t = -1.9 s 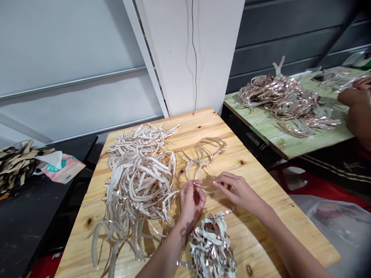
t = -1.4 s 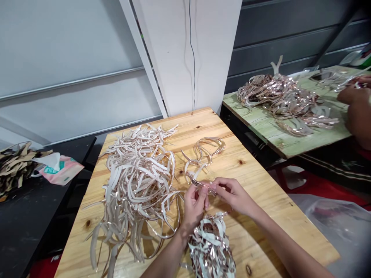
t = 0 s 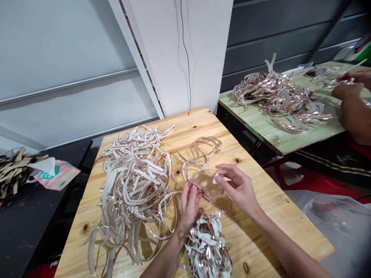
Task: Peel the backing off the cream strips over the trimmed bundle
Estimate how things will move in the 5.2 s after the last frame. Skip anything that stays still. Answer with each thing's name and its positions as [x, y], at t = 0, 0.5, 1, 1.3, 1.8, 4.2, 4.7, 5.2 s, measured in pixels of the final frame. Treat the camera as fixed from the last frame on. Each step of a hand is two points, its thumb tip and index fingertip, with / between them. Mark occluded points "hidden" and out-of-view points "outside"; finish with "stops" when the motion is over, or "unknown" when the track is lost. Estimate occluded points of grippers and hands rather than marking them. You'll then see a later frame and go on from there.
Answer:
cream and rose-gold strip: [193, 174] [193, 174] [193, 174] [201, 181] [212, 190] [193, 185] [196, 190] [203, 193]
left hand: [196, 187]/[200, 189] [190, 185]/[195, 191] [188, 185]/[192, 200] [191, 187]/[191, 202] [200, 187]/[209, 193] [194, 184]/[196, 196] [205, 193]/[206, 196] [201, 190]/[206, 196]
right hand: [218, 181]/[216, 173] [227, 223]/[205, 227] [213, 175]/[210, 166] [212, 176]/[208, 174] [219, 170]/[216, 180] [212, 186]/[214, 192] [206, 197]/[209, 202] [208, 193]/[211, 199]

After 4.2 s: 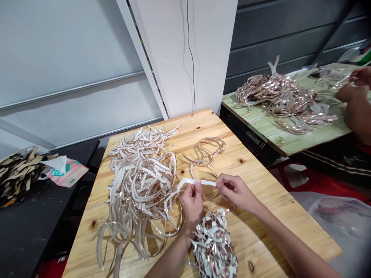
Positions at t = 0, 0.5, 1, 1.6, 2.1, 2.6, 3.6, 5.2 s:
cream and rose-gold strip: [198, 182] [201, 187] [208, 190] [207, 188] [206, 190] [206, 188] [209, 189] [199, 194]
left hand: [199, 183]/[200, 194] [210, 191]/[210, 194] [205, 188]/[211, 195] [194, 185]/[204, 187] [206, 187]/[211, 195] [201, 183]/[209, 188] unknown
right hand: [216, 185]/[218, 190] [210, 194]/[213, 200] [212, 191]/[215, 197] [221, 178]/[220, 188] [207, 190]/[212, 197] [213, 180]/[217, 190] [222, 174]/[228, 186] [209, 187]/[215, 196]

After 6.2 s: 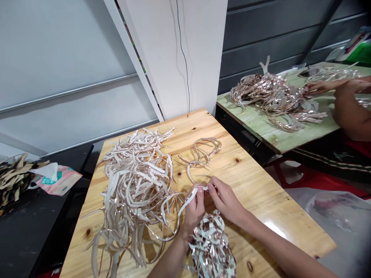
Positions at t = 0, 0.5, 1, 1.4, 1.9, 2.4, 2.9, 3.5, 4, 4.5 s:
cream and rose-gold strip: [195, 192] [197, 187] [194, 185] [193, 187] [195, 187] [195, 187] [197, 194] [198, 195] [197, 199] [178, 202]
left hand: [201, 188]/[208, 192] [198, 188]/[206, 186] [192, 186]/[202, 184] [192, 189]/[201, 184] [203, 188]/[205, 185] [200, 187]/[202, 185] [203, 192]/[207, 192] [205, 188]/[211, 194] [202, 190]/[208, 191] [185, 185]/[192, 190]
right hand: [209, 185]/[213, 194] [215, 174]/[216, 186] [224, 167]/[221, 177] [207, 183]/[210, 189] [208, 186]/[211, 193] [214, 178]/[217, 189] [213, 185]/[215, 196] [217, 177]/[221, 187] [214, 176]/[216, 184] [217, 180]/[219, 188]

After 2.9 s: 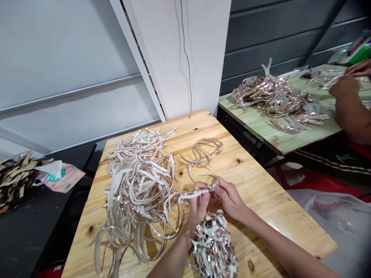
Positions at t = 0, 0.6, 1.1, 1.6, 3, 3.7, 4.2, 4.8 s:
cream and rose-gold strip: [198, 193] [199, 194] [199, 198] [180, 200] hidden hidden hidden hidden
cream and rose-gold strip: hidden hidden hidden hidden hidden [206, 160] [209, 157] [194, 177]
left hand: [204, 191]/[209, 191] [206, 187]/[213, 193] [204, 189]/[209, 190] [187, 184]/[193, 189] [198, 179]/[209, 195] [201, 181]/[202, 187] [199, 180]/[195, 174] [198, 183]/[202, 184]
right hand: [214, 184]/[216, 195] [219, 176]/[222, 186] [216, 176]/[218, 183] [218, 179]/[221, 187] [213, 170]/[212, 173] [224, 164]/[225, 160] [219, 170]/[221, 166] [217, 173]/[215, 171]

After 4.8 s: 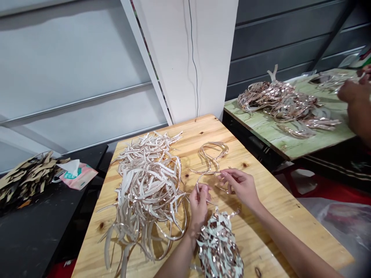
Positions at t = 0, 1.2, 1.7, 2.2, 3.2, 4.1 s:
cream and rose-gold strip: [201, 178] [198, 194] [195, 193] [195, 194] [201, 194] [202, 193]
left hand: [205, 185]/[208, 186] [212, 184]/[216, 180] [212, 183]/[217, 180] [212, 182]/[215, 179] [210, 184]/[214, 179] [212, 184]/[217, 183]
right hand: [223, 175]/[221, 174] [214, 186]/[212, 188] [213, 185]/[210, 186] [214, 183]/[211, 186] [216, 182]/[215, 183] [216, 187]/[220, 192]

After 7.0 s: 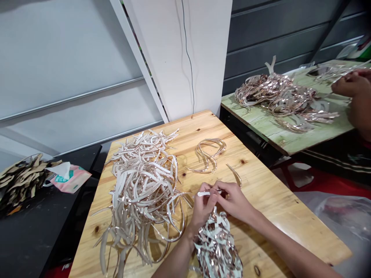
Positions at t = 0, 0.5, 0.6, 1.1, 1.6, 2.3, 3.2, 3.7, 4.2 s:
left hand: [211, 192]/[213, 196] [207, 186]/[212, 198] [207, 186]/[211, 198] [213, 188]/[219, 199] unknown
right hand: [211, 191]/[215, 198] [215, 180]/[220, 189] [218, 177]/[225, 187] [220, 178]/[226, 190] [229, 171]/[235, 179] [210, 188]/[216, 191] [221, 180]/[229, 190] [230, 180]/[239, 189] [231, 185]/[238, 194]

